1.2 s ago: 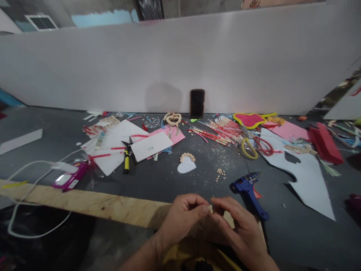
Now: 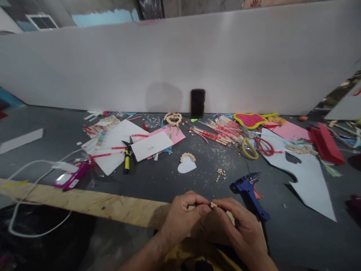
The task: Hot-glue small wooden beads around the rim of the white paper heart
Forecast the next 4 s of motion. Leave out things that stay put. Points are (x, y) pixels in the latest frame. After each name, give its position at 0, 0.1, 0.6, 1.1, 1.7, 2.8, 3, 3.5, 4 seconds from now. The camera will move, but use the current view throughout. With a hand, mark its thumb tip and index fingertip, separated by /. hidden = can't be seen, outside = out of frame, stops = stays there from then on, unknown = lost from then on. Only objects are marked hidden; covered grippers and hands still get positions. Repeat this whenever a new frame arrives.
small glued wooden bead cluster: (213, 205) (212, 206) (212, 202) (208, 192) (238, 199) (238, 199) (238, 199) (240, 198) (226, 210)
left hand: (208, 205)/(210, 206) (206, 204)/(210, 204) (205, 206)/(209, 202) (197, 192)/(201, 187) (205, 187)/(205, 190) (210, 184)/(213, 185) (227, 196)/(229, 189) (233, 199)/(234, 196) (222, 206)/(225, 202)
right hand: (218, 209)/(212, 205) (218, 209)/(212, 206) (217, 207)/(212, 205) (213, 192)/(212, 197) (232, 203)/(226, 197) (273, 206)/(266, 198) (261, 204)/(256, 195) (262, 208)/(257, 196) (226, 207)/(217, 208)

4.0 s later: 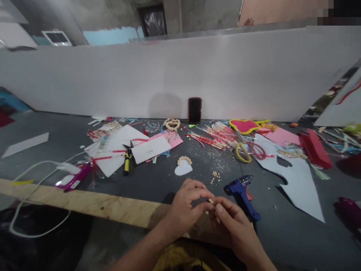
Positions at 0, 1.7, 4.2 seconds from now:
blue hot glue gun: (241, 191) (241, 191) (254, 196)
small glued wooden bead cluster: (211, 201) (190, 186) hidden
left hand: (212, 203)/(215, 199) (186, 188)/(194, 180) (212, 172)/(213, 174)
right hand: (215, 204)/(208, 205) (269, 219)/(267, 214) (256, 204)/(249, 197)

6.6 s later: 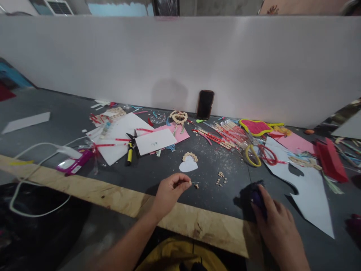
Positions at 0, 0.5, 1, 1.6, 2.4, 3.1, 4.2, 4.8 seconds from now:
small glued wooden bead cluster: (196, 185) (196, 185) (197, 190) (204, 204) (207, 205) (208, 206) (208, 207) (207, 204)
small wooden bead: (191, 182) (189, 189) (194, 190) hidden hidden hidden hidden hidden
left hand: (190, 183)/(190, 182) (187, 189)/(190, 190) (190, 189)/(194, 191) (199, 198)/(205, 203) (204, 204)/(203, 208) (207, 204)/(205, 209) (208, 205)/(207, 211) (200, 197)/(203, 199)
right hand: (255, 203)/(259, 186) (206, 191)/(200, 184) (199, 192)/(196, 188) (206, 203)/(201, 198) (211, 208)/(206, 202) (213, 210)/(208, 203) (212, 212)/(208, 205) (212, 208)/(208, 204)

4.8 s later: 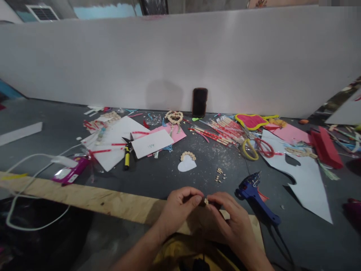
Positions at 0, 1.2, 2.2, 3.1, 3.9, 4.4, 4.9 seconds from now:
blue hot glue gun: (252, 192) (251, 191) (253, 202) (247, 204) (254, 193) stops
small glued wooden bead cluster: (206, 201) (203, 193) (203, 193) (203, 193) (203, 193) (203, 192) (208, 193)
small wooden bead: hidden hidden (211, 183) (207, 187) (198, 186) (195, 191) (202, 196)
left hand: (200, 195)/(202, 197) (219, 177)/(220, 178) (213, 183)/(210, 179) (209, 186)/(207, 184) (198, 185)/(196, 184) (195, 190)/(194, 189) (200, 195)/(201, 196)
right hand: (211, 204)/(207, 201) (253, 204)/(249, 196) (258, 214)/(249, 205) (249, 218)/(241, 211) (257, 199)/(262, 182) (209, 193)/(198, 188) (209, 195)/(206, 190)

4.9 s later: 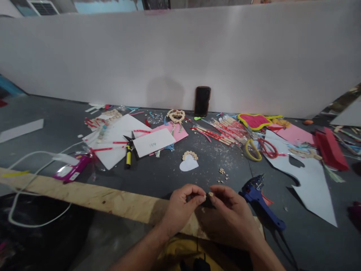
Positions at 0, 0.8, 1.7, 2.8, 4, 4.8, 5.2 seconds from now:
small glued wooden bead cluster: (211, 194) (215, 205) (215, 204) (214, 202) (211, 192) hidden hidden
left hand: (203, 196)/(204, 197) (209, 203)/(215, 205) (210, 202)/(212, 206) (206, 199)/(210, 202) (209, 194)/(214, 190) (212, 195)/(215, 192) (210, 189)/(216, 192)
right hand: (212, 196)/(209, 191) (218, 207)/(215, 204) (219, 210)/(216, 204) (218, 205)/(214, 200) (217, 199)/(211, 193) (240, 211)/(236, 202) (227, 202)/(222, 194)

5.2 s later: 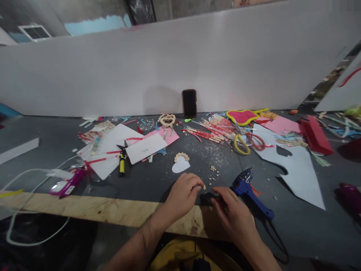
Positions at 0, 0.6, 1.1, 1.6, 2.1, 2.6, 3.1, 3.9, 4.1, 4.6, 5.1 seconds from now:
blue hot glue gun: (245, 187) (245, 187) (245, 187) (245, 187) (245, 187) (245, 187) (246, 190) (243, 190) (237, 191) (233, 193) (233, 194)
small glued wooden bead cluster: hidden hidden (199, 192) (205, 195) stops
small wooden bead: hidden hidden hidden hidden hidden hidden hidden (205, 171) (202, 176) (198, 179) (198, 180)
left hand: (199, 186)/(205, 188) (188, 182)/(190, 167) (177, 175)/(177, 159) (195, 185)/(200, 180) (206, 198)/(209, 189) (208, 176)/(211, 176) (218, 169)/(216, 171) (203, 169)/(206, 169) (202, 174)/(203, 171) (199, 177)/(198, 176) (198, 178)/(198, 176)
right hand: (215, 197)/(210, 190) (205, 190)/(202, 192) (203, 191)/(201, 190) (210, 196)/(204, 193) (215, 199)/(210, 189) (244, 198)/(242, 186) (249, 199)/(251, 186) (242, 201)/(235, 195) (238, 204)/(231, 197) (232, 206)/(227, 201) (231, 207)/(226, 201)

